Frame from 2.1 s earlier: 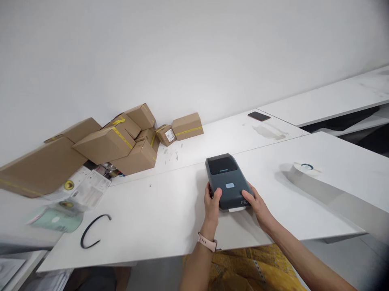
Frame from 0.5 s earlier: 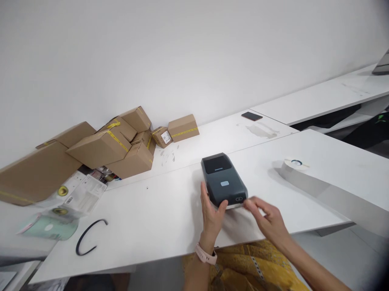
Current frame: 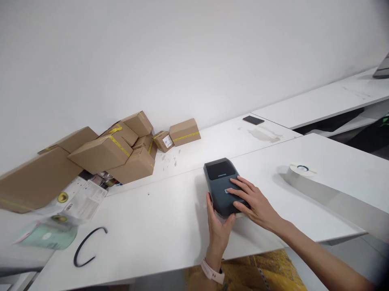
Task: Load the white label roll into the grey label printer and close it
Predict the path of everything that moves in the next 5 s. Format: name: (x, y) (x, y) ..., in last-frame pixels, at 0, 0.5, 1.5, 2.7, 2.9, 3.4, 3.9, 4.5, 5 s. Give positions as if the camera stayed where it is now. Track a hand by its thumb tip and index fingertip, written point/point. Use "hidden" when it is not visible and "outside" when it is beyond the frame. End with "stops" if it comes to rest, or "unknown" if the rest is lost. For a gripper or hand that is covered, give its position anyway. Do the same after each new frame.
grey label printer: (224, 187) (225, 187) (222, 178) stops
small white paper roll: hidden hidden (222, 182) (222, 182) (222, 182) (223, 188) (225, 185) (261, 175) (257, 173)
right hand: (235, 203)/(228, 192) (233, 206)/(228, 191) (209, 127)/(213, 130) (218, 127)/(222, 132) (223, 128)/(223, 132) (223, 183)/(221, 184) (222, 182)/(218, 181) (267, 176)/(259, 174) (259, 176)/(254, 172)

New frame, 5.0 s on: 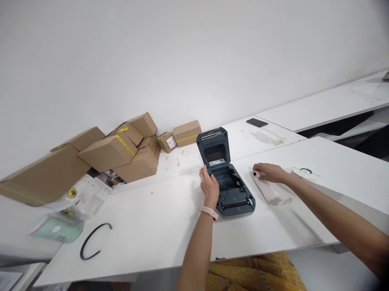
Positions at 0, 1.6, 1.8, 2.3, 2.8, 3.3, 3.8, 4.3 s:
large white label roll: (305, 175) (300, 175) (249, 191) (223, 183) stops
left hand: (211, 176)/(206, 166) (212, 175)/(200, 167) (211, 176)/(200, 167) (210, 177)/(200, 168) (211, 177)/(206, 170) (212, 177)/(211, 173) (224, 220)/(226, 192) (239, 224)/(246, 212)
right hand: (261, 177)/(256, 173) (299, 185)/(281, 168) (266, 204)/(239, 184) (233, 191)/(219, 179) (228, 190)/(217, 178) (225, 190)/(214, 175) (264, 211)/(239, 190) (252, 221)/(236, 207)

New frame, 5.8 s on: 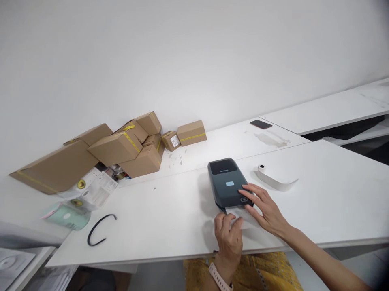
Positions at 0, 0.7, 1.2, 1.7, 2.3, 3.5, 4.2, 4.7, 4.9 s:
left hand: (232, 222)/(243, 219) (223, 191)/(211, 183) (221, 191)/(207, 185) (225, 213)/(220, 211) (243, 220)/(243, 228) (212, 201)/(209, 192) (217, 203)/(211, 192) (216, 204)/(210, 192) (213, 202)/(209, 191)
right hand: (248, 204)/(240, 191) (244, 189)/(247, 179) (243, 187)/(242, 182) (247, 190)/(248, 177) (249, 200)/(239, 188) (235, 195)/(229, 189) (241, 201)/(234, 187) (251, 188)/(245, 178) (250, 188)/(245, 175)

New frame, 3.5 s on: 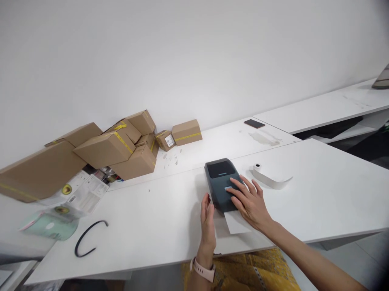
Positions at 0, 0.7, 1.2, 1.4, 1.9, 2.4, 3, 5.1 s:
grey label printer: (226, 185) (227, 185) (227, 185) (227, 185) (225, 179) (222, 176) stops
large white label roll: hidden hidden hidden hidden (223, 180) (223, 180) (222, 181) (299, 168)
left hand: (210, 204)/(207, 194) (216, 206)/(209, 194) (215, 207)/(208, 194) (212, 205)/(207, 193) (203, 176)/(198, 168) (211, 175)/(207, 170) (209, 175)/(203, 168) (210, 175)/(202, 168)
right hand: (234, 197)/(227, 191) (240, 203)/(233, 189) (250, 189)/(243, 178) (248, 189)/(243, 176) (225, 147)/(222, 140) (211, 123)/(214, 127) (225, 186)/(213, 173) (307, 159)/(305, 145)

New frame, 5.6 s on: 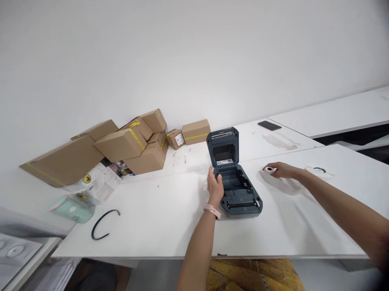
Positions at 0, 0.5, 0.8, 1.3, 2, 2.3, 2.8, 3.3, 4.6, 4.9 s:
small white paper roll: (256, 175) (241, 179) (231, 181) (232, 181) (231, 181) (231, 181) (234, 182) hidden (236, 183) (236, 182)
left hand: (218, 175)/(211, 167) (219, 175)/(210, 167) (219, 175)/(210, 168) (221, 175)/(210, 167) (225, 175)/(217, 168) (224, 175)/(217, 168) (225, 175)/(217, 169) (225, 175)/(218, 169) (229, 211)/(238, 199) (241, 216)/(247, 213)

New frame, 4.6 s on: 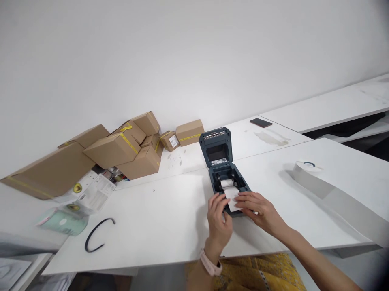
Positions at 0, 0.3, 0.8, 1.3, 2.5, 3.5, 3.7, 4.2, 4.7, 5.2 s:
grey label printer: (224, 175) (224, 175) (224, 175) (228, 178) (231, 188) stops
left hand: (224, 212)/(231, 200) (235, 217)/(240, 213) (235, 215)/(243, 216) (234, 216)/(242, 216) (221, 197)/(209, 189) (215, 212)/(216, 206) (218, 214)/(218, 207) (218, 213)/(218, 207) (218, 214)/(218, 207) (221, 214)/(213, 201)
right hand: (241, 206)/(234, 206) (245, 213)/(237, 211) (239, 148)/(235, 138) (228, 135)/(223, 138) (244, 188)/(247, 179) (245, 200)/(238, 187) (246, 201)/(236, 190) (243, 202)/(234, 190) (234, 199)/(229, 190) (242, 192)/(235, 179)

